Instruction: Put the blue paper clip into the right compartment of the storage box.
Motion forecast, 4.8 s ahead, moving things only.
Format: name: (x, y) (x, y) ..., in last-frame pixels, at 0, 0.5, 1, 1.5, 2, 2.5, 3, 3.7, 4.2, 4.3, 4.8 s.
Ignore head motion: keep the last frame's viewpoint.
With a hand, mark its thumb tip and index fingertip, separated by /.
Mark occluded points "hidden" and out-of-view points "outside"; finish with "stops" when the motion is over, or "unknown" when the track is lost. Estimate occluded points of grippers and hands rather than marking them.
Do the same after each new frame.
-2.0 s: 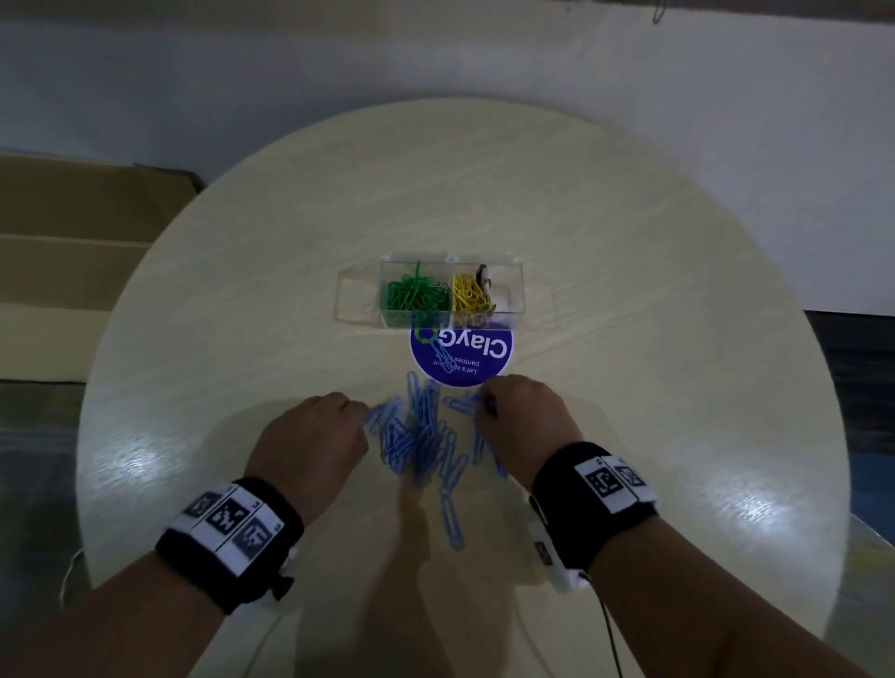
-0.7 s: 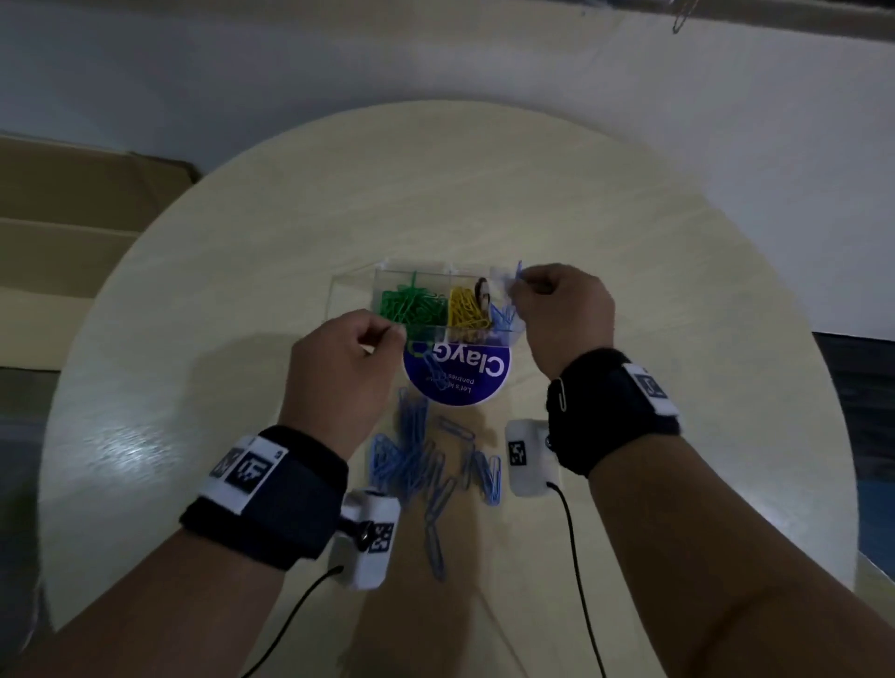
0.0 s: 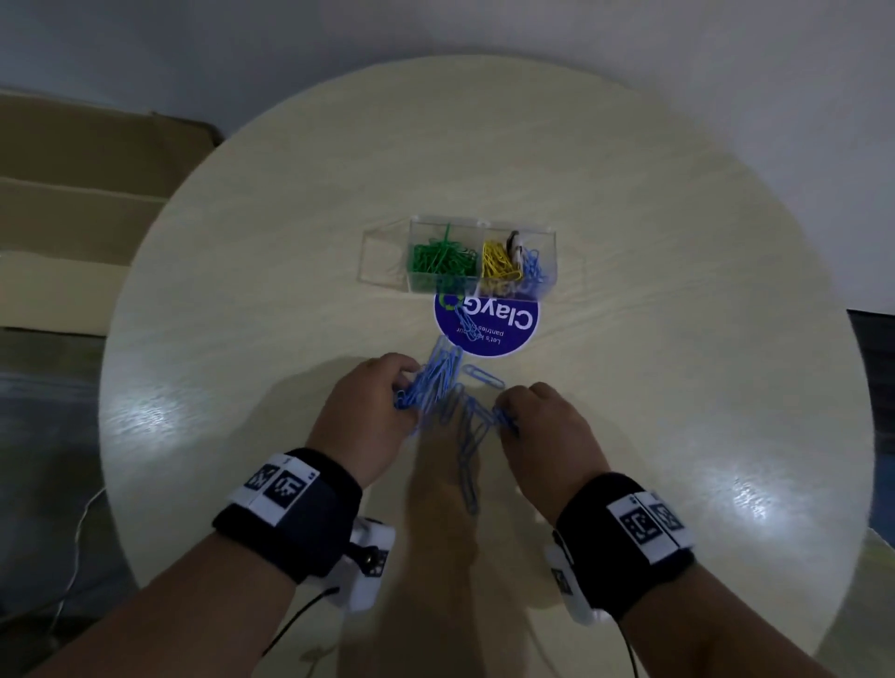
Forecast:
bunch of blue paper clips: (413, 394) (414, 416) (533, 258) (544, 255) hidden hidden hidden hidden hidden hidden hidden
bunch of blue paper clips: (501, 418) (511, 424) (581, 369) (609, 319) hidden hidden hidden hidden hidden hidden hidden
bunch of blue paper clips: (443, 368) (443, 368) (443, 368) (443, 368) (443, 368) (436, 377) (446, 384) (444, 386) (457, 380) stops
bunch of blue paper clips: hidden hidden hidden hidden (543, 340) (508, 352) (509, 379) (515, 411) (519, 414) stops
left hand: (420, 417)/(418, 375) (407, 433)/(403, 428) (513, 273)/(505, 282) (543, 235)/(532, 241) (430, 342)/(419, 343) (435, 393)/(430, 360) (424, 393)/(432, 381) (379, 425)/(381, 414) (448, 372)/(456, 358) (457, 390)/(460, 357) (429, 406)/(420, 402)
right hand: (503, 431)/(502, 412) (516, 446)/(516, 442) (579, 381)/(576, 369) (609, 327)/(609, 318) (574, 268)/(581, 276) (505, 361)/(523, 348) (511, 397)/(510, 381) (526, 421)/(519, 410) (527, 424)/(521, 416) stops

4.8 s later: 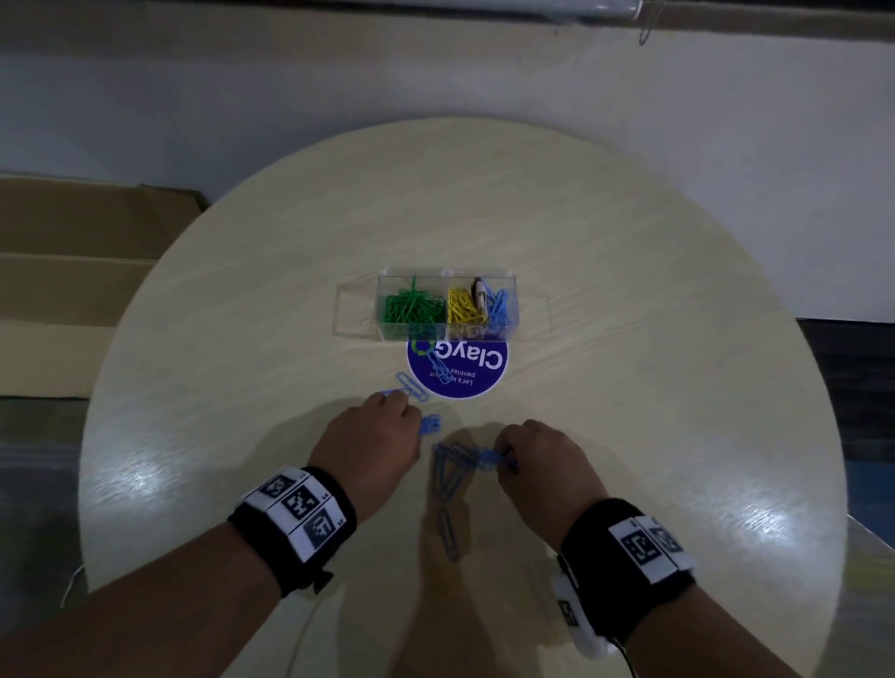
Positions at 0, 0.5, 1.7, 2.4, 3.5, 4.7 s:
bunch of blue paper clips: (429, 424) (495, 296) hidden hidden hidden hidden
bunch of blue paper clips: (491, 457) (551, 381) hidden hidden hidden hidden
blue paper clip: (413, 386) hidden (411, 392) (384, 392) (483, 277) hidden
bunch of blue paper clips: (453, 466) (453, 466) (453, 466) (481, 436) (555, 366) hidden
blue paper clip: (439, 368) (439, 368) (439, 368) (439, 368) (439, 368) (397, 405)
left hand: (404, 453)/(395, 449) (491, 300)/(481, 311) (383, 384)/(403, 373) (383, 392)/(378, 391) (475, 287)/(479, 286) (383, 413)/(382, 412)
right hand: (505, 463)/(497, 460) (555, 403)/(555, 399) (480, 450)/(484, 433) (477, 459)/(480, 431) (553, 376)/(558, 367) (463, 453)/(468, 442)

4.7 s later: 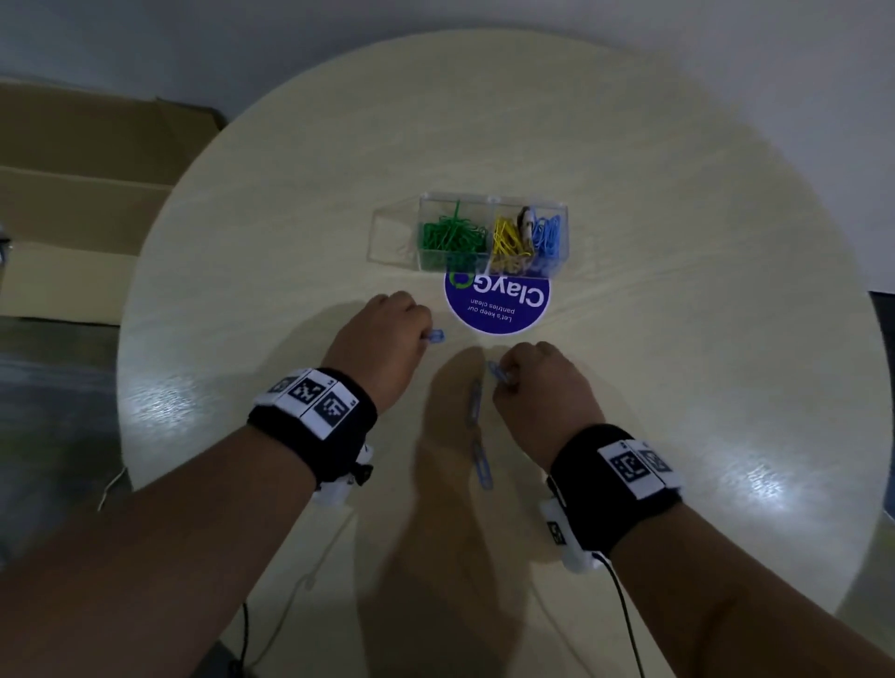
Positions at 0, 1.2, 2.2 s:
blue paper clip: (474, 405) (567, 362) hidden
blue paper clip: (481, 464) (467, 427) hidden
left hand: (421, 343)/(419, 341) (441, 443)/(460, 437) (439, 192)/(442, 181)
right hand: (502, 387)/(506, 377) (574, 373)/(575, 375) (573, 219)/(571, 219)

